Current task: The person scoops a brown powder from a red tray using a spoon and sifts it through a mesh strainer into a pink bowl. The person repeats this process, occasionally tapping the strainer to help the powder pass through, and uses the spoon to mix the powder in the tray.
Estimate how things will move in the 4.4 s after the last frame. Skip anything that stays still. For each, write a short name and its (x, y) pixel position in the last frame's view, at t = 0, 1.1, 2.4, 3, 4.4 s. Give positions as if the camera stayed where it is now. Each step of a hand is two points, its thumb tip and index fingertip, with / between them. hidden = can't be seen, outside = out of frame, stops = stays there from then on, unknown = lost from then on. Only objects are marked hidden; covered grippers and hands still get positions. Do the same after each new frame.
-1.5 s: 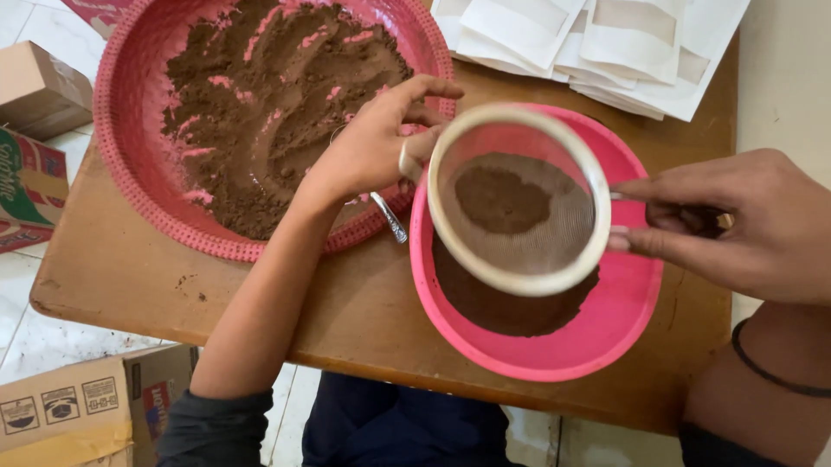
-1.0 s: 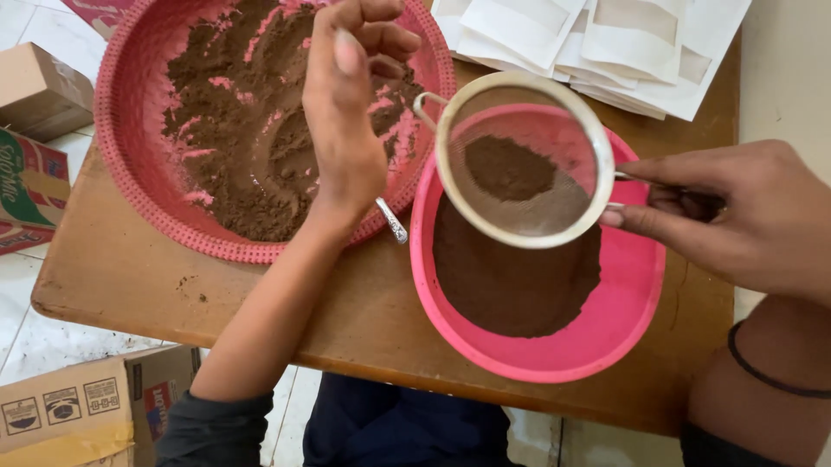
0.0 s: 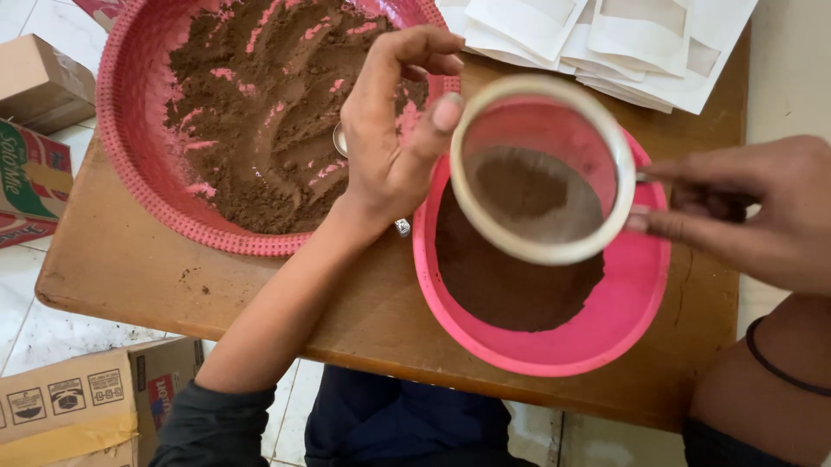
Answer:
metal mesh strainer: (543, 170) (619, 203) (588, 162) (585, 149) (570, 164)
left hand: (451, 101)/(448, 43) (529, 178)/(498, 68) (499, 127)/(474, 27) (495, 107)/(461, 26) (499, 104)/(472, 39)
right hand: (638, 235)/(624, 175) (727, 258)/(710, 201) (688, 229)/(680, 164) (681, 216)/(684, 149) (670, 229)/(657, 182)

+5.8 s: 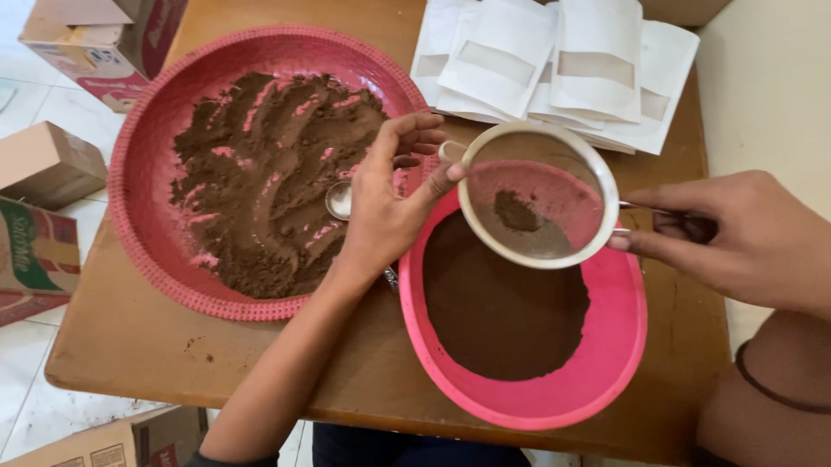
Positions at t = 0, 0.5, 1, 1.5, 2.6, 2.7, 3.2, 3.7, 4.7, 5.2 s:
metal mesh strainer: (538, 195) (545, 193) (541, 198) (543, 208) (561, 208) (559, 211) (568, 242) (592, 203) (576, 171) (339, 103)
pink plastic bowl: (522, 296) (522, 296) (522, 296) (522, 296) (522, 296) (522, 296) (522, 296) (536, 296) (653, 251) (653, 251)
left hand: (463, 166)/(435, 120) (465, 170)/(437, 125) (460, 168)/(429, 116) (459, 180)/(417, 104) (476, 191)/(437, 119) (473, 191)/(435, 119) (441, 190)/(419, 156) (459, 400)/(447, 367) (431, 247)/(446, 209) (51, 29)/(84, 52)
right hand: (622, 250)/(605, 207) (632, 244)/(621, 207) (631, 254)/(611, 209) (638, 263)/(613, 214) (651, 268)/(641, 213) (652, 267)/(635, 217) (673, 291)/(649, 230) (678, 264)/(670, 210) (644, 245)/(683, 261) (437, 195)/(439, 175)

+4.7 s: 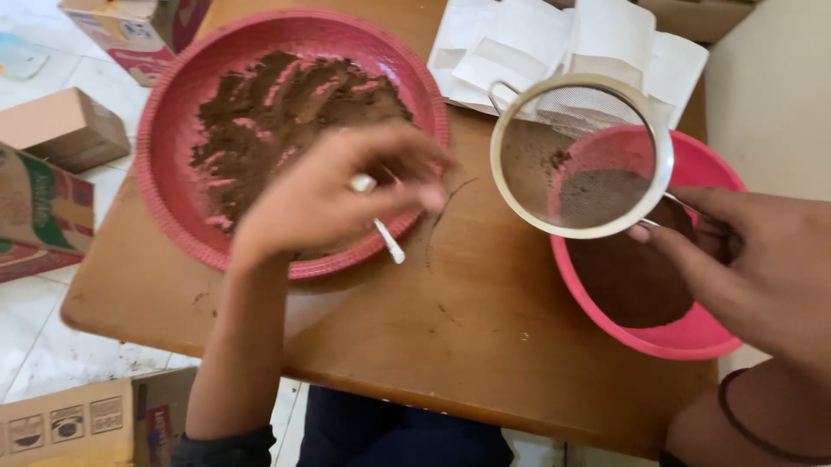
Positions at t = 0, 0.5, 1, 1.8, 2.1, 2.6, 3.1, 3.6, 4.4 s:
metal mesh strainer: (582, 156) (367, 71) (310, 102) (303, 122) (313, 110) (313, 98) (301, 95) (305, 98) (311, 39)
left hand: (442, 202)/(458, 171) outside/(141, 3) (187, 28)/(182, 32) (123, 33)/(153, 29) (130, 47)/(150, 36) (135, 53)/(153, 42) (141, 51)/(160, 39) (180, 50)/(189, 53) (358, 97)/(361, 120)
right hand: (640, 228)/(676, 246) (450, 164)/(453, 148) (392, 154)/(386, 135) (362, 198)/(364, 172) (355, 194)/(369, 159) (344, 183)/(370, 157) (335, 179)/(358, 157) (339, 191)/(356, 150) (377, 162)/(377, 111)

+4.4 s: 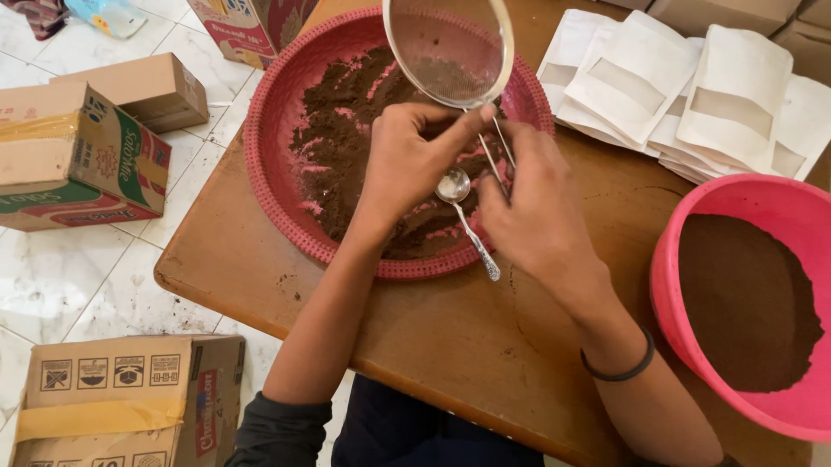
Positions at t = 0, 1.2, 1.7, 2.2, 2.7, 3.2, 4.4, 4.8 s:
metal mesh strainer: (449, 43) (411, 114) (445, 71) (419, 122) (429, 126) (443, 119) (239, 197) (214, 241)
left hand: (496, 110)/(489, 133) (223, 34)/outside (333, 51)/(328, 30) (285, 60)/(284, 37) (303, 56)/(301, 43) (309, 57)/(305, 44) (316, 297)/(310, 266) (294, 312)/(276, 292)
right hand: (489, 175)/(496, 123) (489, 204)/(485, 183) (479, 193)/(499, 199) (479, 194)/(486, 232) (485, 195)/(491, 231) (480, 204)/(493, 240) (343, 262)/(352, 316) (305, 317)/(317, 334)

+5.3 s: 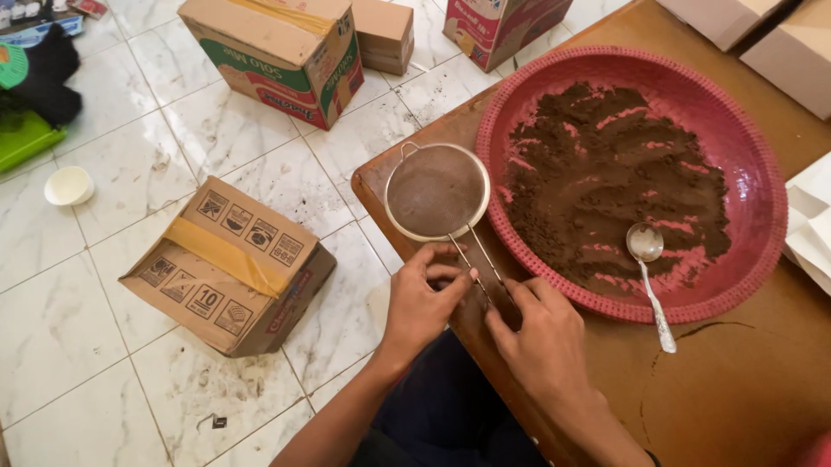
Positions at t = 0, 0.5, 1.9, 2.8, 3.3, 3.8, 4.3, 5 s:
metal mesh strainer: (436, 192) (438, 205) (412, 182) stops
round red woven tray: (631, 183) (631, 183) (631, 183) (652, 178) (627, 167) (635, 165) (654, 157) (649, 163)
metal spoon: (648, 283) (648, 283) (648, 283) (668, 274) (655, 260) (661, 246) (674, 221) (735, 190)
left hand: (475, 272)/(467, 253) (473, 274)/(465, 270) (450, 252)/(442, 251) (537, 150)/(500, 129) (542, 96)/(503, 87) (539, 83)/(509, 92) (554, 57)/(533, 71) (548, 56)/(520, 82)
right hand: (490, 311)/(504, 282) (488, 323)/(500, 294) (663, 292)/(682, 276) (662, 307)/(675, 336) (658, 297)/(665, 322) (711, 293)/(710, 309) (715, 260)/(711, 238) (764, 240)/(751, 267)

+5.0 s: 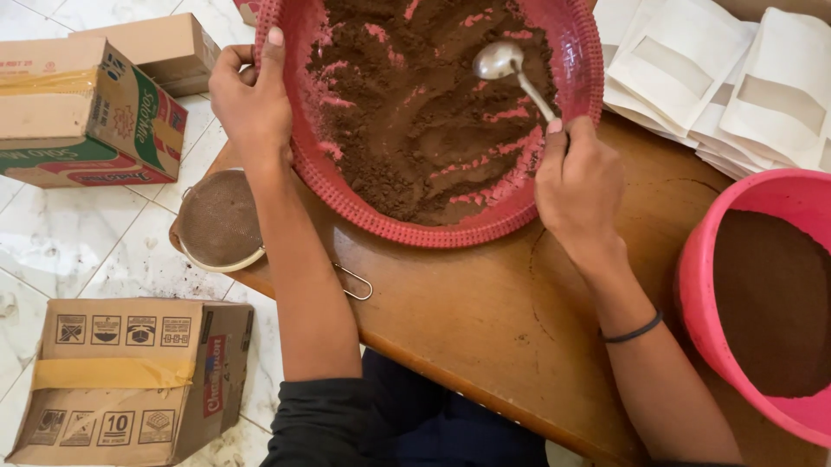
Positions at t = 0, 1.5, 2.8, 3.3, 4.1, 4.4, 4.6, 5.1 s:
metal spoon: (525, 82) (509, 116) (516, 105) (495, 109) (415, 179) (464, 191) (452, 164) (462, 195)
right hand: (558, 123)/(564, 152) (541, 150)/(545, 169) (535, 132)/(542, 152) (521, 132)/(526, 156) (443, 181)/(450, 193) (498, 186)/(500, 190) (489, 170)/(492, 184) (492, 193)/(498, 206)

